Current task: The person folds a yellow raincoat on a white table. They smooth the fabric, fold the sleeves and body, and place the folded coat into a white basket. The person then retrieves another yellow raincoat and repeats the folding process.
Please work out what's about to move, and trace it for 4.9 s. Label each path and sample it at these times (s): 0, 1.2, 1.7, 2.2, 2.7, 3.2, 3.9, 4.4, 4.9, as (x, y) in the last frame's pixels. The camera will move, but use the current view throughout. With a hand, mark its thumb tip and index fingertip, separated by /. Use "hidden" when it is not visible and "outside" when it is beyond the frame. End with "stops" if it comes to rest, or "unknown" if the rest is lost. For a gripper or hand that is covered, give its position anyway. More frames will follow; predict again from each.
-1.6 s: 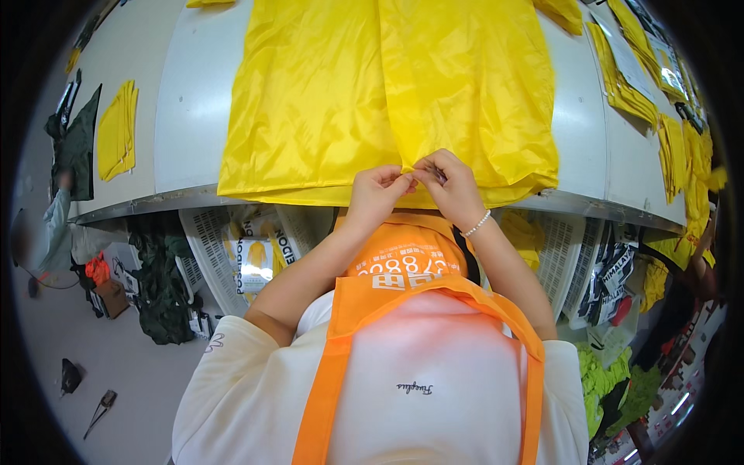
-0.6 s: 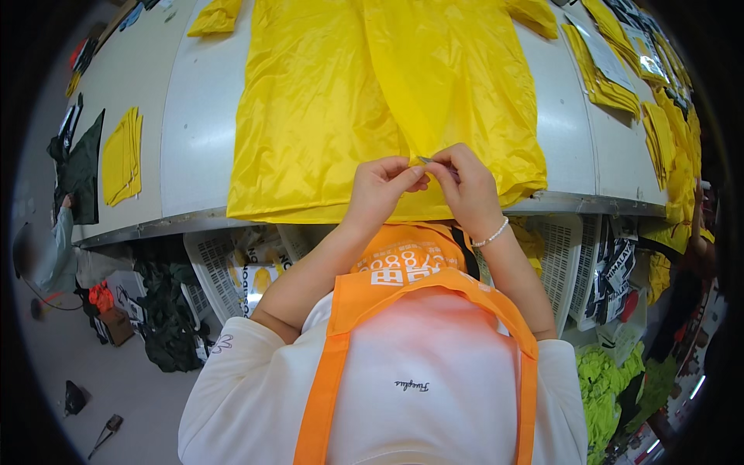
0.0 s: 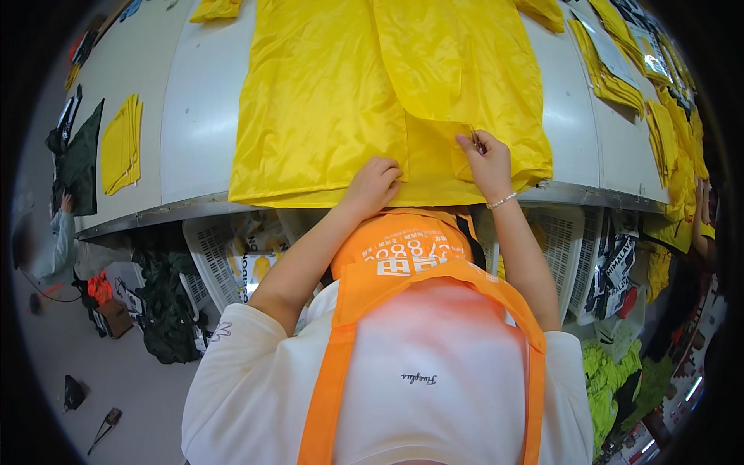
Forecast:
yellow raincoat: (392, 93) (394, 74) (434, 47) (394, 48) (382, 58) (447, 218) (485, 135) (267, 106) (276, 97)
pink thread snips: (478, 143) (425, 135) (606, 149) (614, 137) (621, 127) stops
left hand: (398, 183)/(399, 173) (390, 150)/(394, 144) (411, 175)/(398, 159) (436, 220)/(422, 186) (458, 76)/(444, 51) outside (206, 285)/(201, 271) (230, 201)/(203, 192) (188, 127)/(171, 120)
right hand: (458, 138)/(468, 149) (423, 143)/(431, 138) (601, 151)/(604, 149) (602, 58)/(600, 54) (484, 107)/(482, 117) (527, 205)/(523, 208) unknown

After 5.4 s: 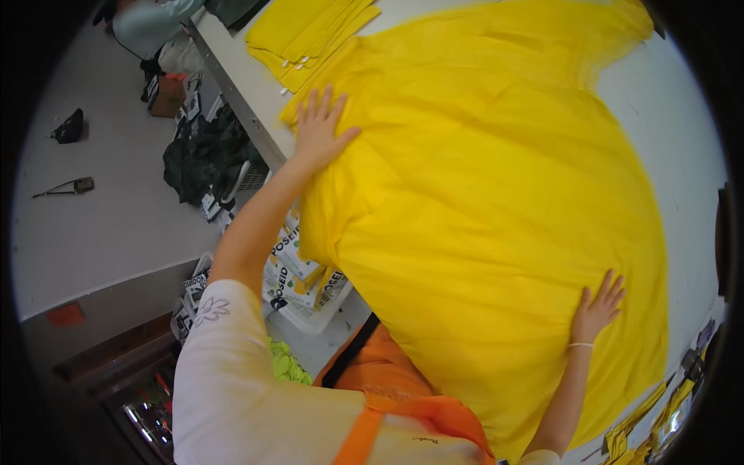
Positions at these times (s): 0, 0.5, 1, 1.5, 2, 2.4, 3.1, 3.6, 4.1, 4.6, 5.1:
yellow raincoat: (482, 209) (482, 196) (544, 240) (581, 330) (559, 301) (591, 329) (575, 328) (606, 409) (608, 388) (622, 392) (627, 388)
left hand: (358, 123)/(349, 91) (311, 191)/(306, 186) (386, 217)/(389, 178) (504, 334)/(527, 316) (470, 324)/(473, 301) (450, 288)/(439, 255) (414, 272)/(399, 240) (571, 333)/(593, 314) (626, 381)/(638, 362) (677, 382)/(669, 383) (672, 392)/(683, 377)
right hand: (592, 285)/(614, 269) (544, 263)/(570, 239) (556, 327)/(584, 315) (526, 438)/(527, 439) (495, 452)/(492, 445) outside (556, 455)/(561, 451) outside (593, 433)/(600, 428) (648, 382)/(648, 382) (647, 397)/(652, 391)

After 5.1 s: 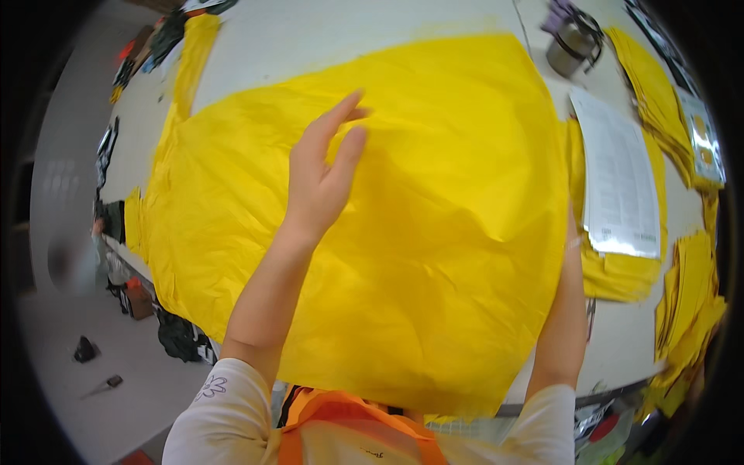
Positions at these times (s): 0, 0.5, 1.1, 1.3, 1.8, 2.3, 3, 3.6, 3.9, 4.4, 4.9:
yellow raincoat: (366, 227) (347, 210) (293, 237) (323, 231) (288, 242) (240, 248) (249, 254) (276, 239) (191, 274) (211, 233) (207, 227)
left hand: (362, 129)/(358, 95) (283, 175)/(264, 156) (299, 175)/(277, 156) (284, 193)/(263, 174) (275, 188)/(261, 167) (183, 265)/(171, 258) (174, 302)/(180, 297) (179, 318)/(187, 317) (128, 292)/(135, 285) (158, 255)/(157, 249) (160, 259)/(157, 251)
right hand: (531, 176)/(532, 161) (499, 65)/(508, 42) (417, 145)/(412, 121) (389, 190)/(385, 157) (406, 226)/(401, 188) (329, 295)/(330, 265) (396, 381)/(421, 386) (450, 408)/(456, 411) (502, 392)/(543, 392) (336, 284)/(338, 262) (238, 279)/(248, 288)

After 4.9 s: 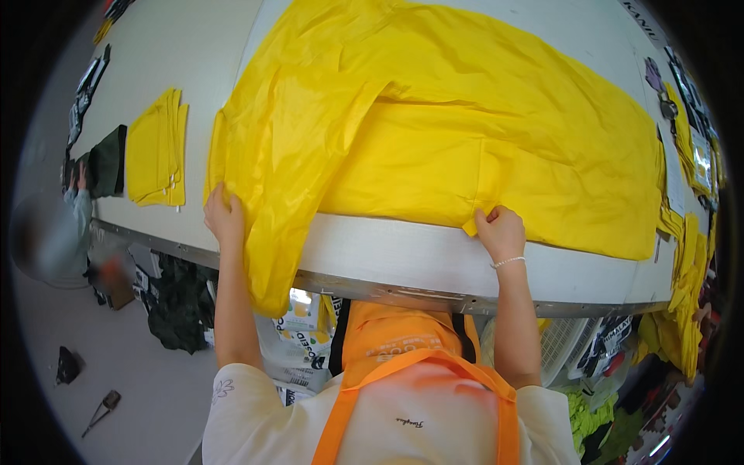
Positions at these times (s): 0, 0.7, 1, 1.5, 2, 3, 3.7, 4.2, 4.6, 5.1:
yellow raincoat: (430, 134) (460, 154) (498, 163) (465, 156) (454, 153) (432, 165) (444, 156) (444, 156) (439, 127) (439, 130)
pink thread snips: (657, 249) (657, 249) (657, 249) (658, 246) (660, 244) (410, 105) (530, 158) (642, 258) (647, 269) (647, 269)
left hand: (229, 197)/(221, 185) (222, 206)/(217, 202) (212, 195)/(202, 183) (335, 186)/(326, 164) (388, 119)/(387, 104) (392, 101)/(394, 106) (368, 202)/(359, 224) (392, 318)/(377, 324) (232, 291)/(219, 286) (309, 276)/(309, 286)
right hand: (484, 209)/(489, 222) (475, 250)/(478, 240) (580, 257)/(579, 253) (648, 240)/(649, 236) (659, 247)/(661, 244) (410, 110)/(418, 112) (524, 160)/(528, 150) (643, 255)/(644, 257) (609, 234)/(610, 222) (342, 279)/(337, 258)

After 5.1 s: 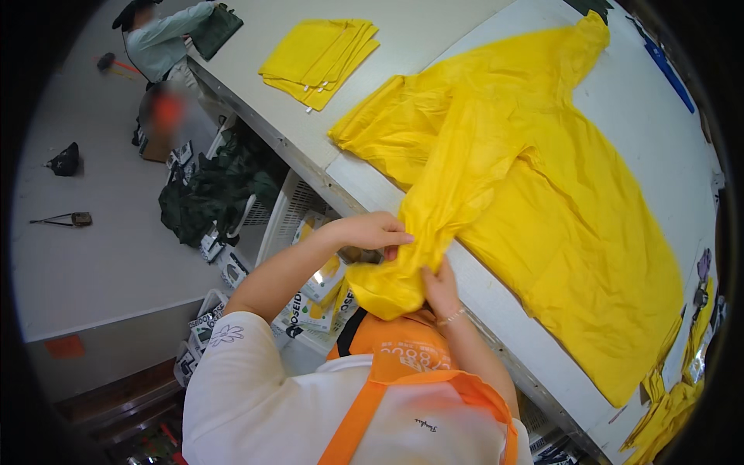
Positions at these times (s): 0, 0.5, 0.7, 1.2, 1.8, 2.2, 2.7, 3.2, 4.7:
yellow raincoat: (541, 209) (536, 213) (551, 230) (566, 254) (561, 221) (566, 232) (561, 285) (520, 259) (504, 265)
left hand: (410, 242)/(397, 252) (369, 149)/(364, 127) (393, 164)/(403, 129) (501, 196)/(516, 168) (482, 89)/(469, 71) (501, 65)/(489, 53) (354, 141)/(355, 126) (399, 208)/(405, 191) (412, 198)/(420, 187)
right hand: (423, 266)/(429, 247) (623, 312)/(643, 303) (613, 336)/(626, 341) (619, 353)/(623, 352) (646, 266)/(654, 244) (660, 256)/(661, 239) (625, 371)/(636, 349) (599, 385)/(608, 362) (605, 362)/(604, 359)

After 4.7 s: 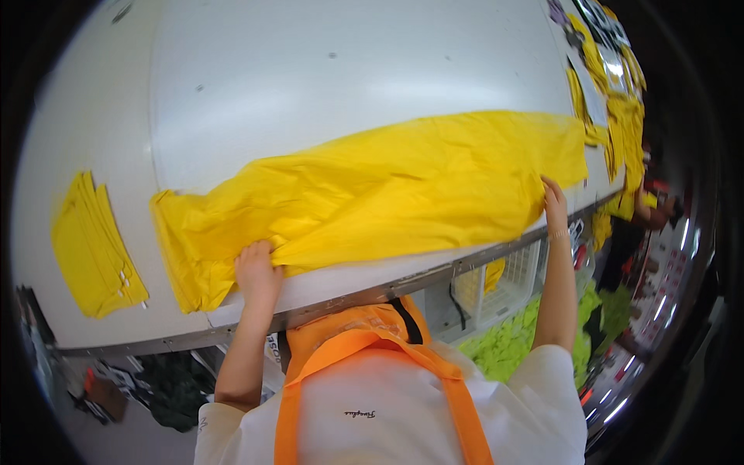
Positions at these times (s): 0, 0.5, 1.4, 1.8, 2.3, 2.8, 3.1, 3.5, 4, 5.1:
yellow raincoat: (389, 198) (394, 215) (399, 174) (402, 173) (403, 156) (418, 145) (395, 153) (277, 151) (257, 167) (244, 213)
left hand: (276, 263)/(271, 251) (256, 269)/(241, 253) (149, 192)/(128, 177) (277, 199)/(227, 175) (300, 159)/(268, 128) (438, 159)/(420, 124) (426, 152)/(415, 121) (422, 158)/(399, 139) (407, 161)/(384, 148) (266, 233)/(224, 223)
right hand: (546, 186)/(541, 182) (572, 237)/(571, 237) (557, 130)/(549, 138) (517, 166)/(517, 137) (493, 158)/(500, 131) (547, 158)/(534, 155) (599, 126)/(583, 104) (172, 266)/(148, 200) (384, 84)/(380, 81) (298, 208)/(268, 185)

